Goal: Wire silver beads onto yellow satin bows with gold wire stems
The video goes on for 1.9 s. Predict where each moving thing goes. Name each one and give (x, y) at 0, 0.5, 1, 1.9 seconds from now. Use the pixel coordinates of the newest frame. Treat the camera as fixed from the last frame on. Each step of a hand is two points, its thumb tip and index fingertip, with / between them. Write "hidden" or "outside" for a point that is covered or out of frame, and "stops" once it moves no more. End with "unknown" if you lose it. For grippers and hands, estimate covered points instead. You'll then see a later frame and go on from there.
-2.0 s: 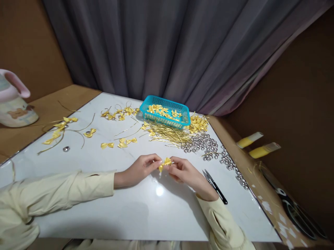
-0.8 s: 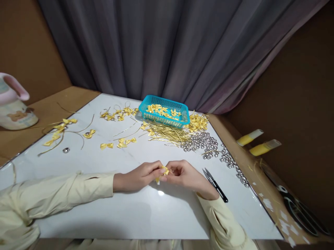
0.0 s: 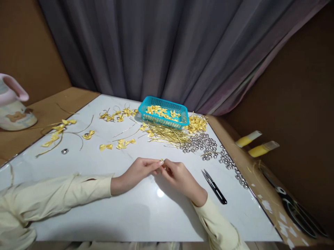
yellow satin bow with silver bead: (162, 163) (162, 166) (162, 169) (162, 173)
right hand: (162, 168)/(166, 175) (164, 170)/(168, 168) (164, 174)/(171, 177) (169, 174)/(170, 179)

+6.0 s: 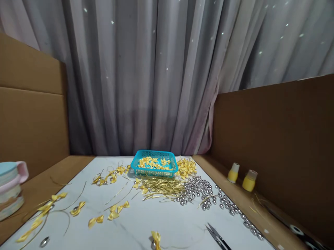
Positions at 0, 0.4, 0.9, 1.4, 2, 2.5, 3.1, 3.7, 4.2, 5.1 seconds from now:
gold wire stem: hidden hidden hidden hidden (171, 177) (167, 228) (162, 208) (161, 196) (162, 195) (166, 223)

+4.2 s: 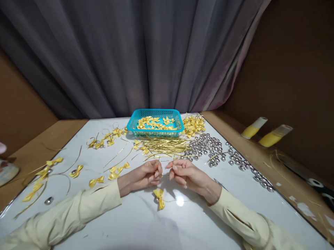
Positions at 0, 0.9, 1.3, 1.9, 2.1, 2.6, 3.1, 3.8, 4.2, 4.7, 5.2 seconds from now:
gold wire stem: (165, 162) (171, 191) (172, 194) (171, 193) (170, 194) (170, 195) (169, 198) (170, 197) (168, 193) (166, 174) (164, 170)
left hand: (162, 169)/(158, 172) (167, 195)/(165, 197) (168, 197)/(167, 201) (168, 197)/(169, 201) (167, 197)/(168, 200) (167, 200)/(166, 202) (168, 204)/(168, 204) (170, 201)/(165, 205) (167, 196)/(163, 201) (164, 176)/(166, 180) (162, 170)/(164, 180)
right hand: (172, 168)/(170, 171) (174, 192)/(179, 198) (175, 195)/(180, 200) (174, 193)/(179, 200) (172, 195)/(176, 202) (171, 200)/(172, 205) (172, 201)/(174, 208) (174, 203)/(169, 204) (173, 193)/(169, 201) (170, 174)/(167, 182) (169, 172)/(163, 178)

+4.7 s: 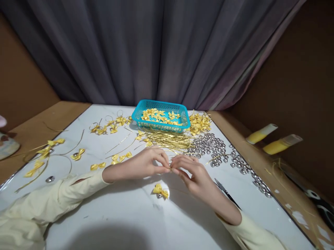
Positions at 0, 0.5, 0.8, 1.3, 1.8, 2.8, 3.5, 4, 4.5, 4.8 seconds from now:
yellow satin bow with silver bead: (160, 191) (160, 191) (160, 191) (160, 191) (160, 191) (160, 191) (160, 191) (162, 191) (162, 197) (168, 183)
gold wire stem: (171, 169) (169, 164) (169, 168) (167, 166) (168, 165) (169, 173) (169, 171) (182, 171) (184, 202) (187, 203)
left hand: (169, 170)/(170, 174) (168, 164)/(168, 174) (164, 163)/(164, 173) (164, 166)/(164, 175) (166, 166)/(170, 168) (167, 170)/(169, 171) (167, 169)/(167, 175) (161, 187)/(158, 188) (166, 189)/(160, 193) (169, 174)/(165, 182)
right hand: (175, 169)/(171, 176) (175, 167)/(168, 172) (173, 166)/(167, 171) (172, 168)/(167, 171) (174, 168)/(170, 172) (176, 172)/(169, 178) (174, 171)/(168, 175) (187, 168)/(180, 174) (188, 193)/(183, 207) (188, 193)/(182, 197)

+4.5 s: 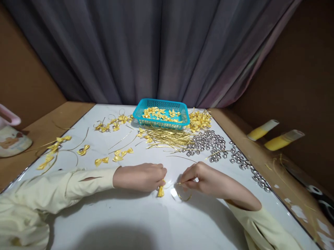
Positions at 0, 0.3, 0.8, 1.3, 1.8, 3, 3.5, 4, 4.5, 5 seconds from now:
yellow satin bow with silver bead: (161, 188) (168, 175) (173, 172) (174, 167) (178, 169) (177, 172) (176, 173) (177, 177) (166, 168) (166, 168)
gold wire stem: (181, 192) (184, 193) (180, 190) (184, 183) (178, 184) (181, 184) (178, 187) (180, 188) (173, 182) (172, 180)
left hand: (165, 181)/(159, 184) (167, 167)/(163, 173) (173, 169)/(170, 171) (171, 165)/(167, 169) (174, 174)/(175, 178) (176, 175)/(173, 179) (175, 179)/(170, 179) (176, 177)/(171, 178) (170, 166)/(165, 167) (169, 177)/(171, 177)
right hand: (185, 184)/(181, 196) (185, 184)/(180, 188) (179, 182)/(174, 187) (185, 173)/(180, 178) (182, 174)/(176, 178) (183, 174)/(179, 179) (182, 177)/(178, 181) (183, 178)/(177, 182) (179, 173)/(177, 178) (177, 179)/(175, 185)

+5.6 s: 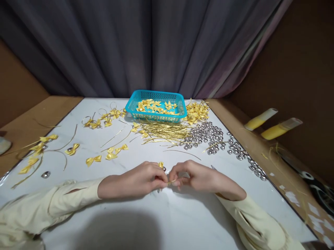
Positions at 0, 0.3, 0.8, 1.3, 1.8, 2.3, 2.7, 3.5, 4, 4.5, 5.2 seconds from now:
yellow satin bow with silver bead: (162, 166) (162, 166) (162, 166) (162, 166) (162, 166) (162, 166) (162, 166) (162, 166) (160, 174) (165, 169) (162, 159)
gold wire stem: (171, 183) (169, 184) (168, 183) (168, 183) (168, 180) (168, 179) (167, 178) (167, 178) (168, 174) (167, 180) (167, 169)
left hand: (165, 184)/(166, 190) (163, 185)/(165, 191) (162, 184)/(165, 189) (162, 184)/(165, 190) (162, 182)/(164, 186) (162, 179)/(163, 184) (162, 179)/(164, 184) (162, 178)/(165, 183) (164, 167)/(163, 164) (164, 163)/(163, 169) (160, 157)/(164, 160)
right hand: (182, 183)/(170, 188) (177, 185)/(169, 188) (174, 183)/(166, 187) (174, 184)/(167, 188) (178, 181)/(168, 185) (177, 179)/(168, 186) (171, 179)/(166, 183) (173, 178)/(166, 183) (176, 175)/(170, 181) (172, 178)/(172, 188) (169, 166)/(169, 175)

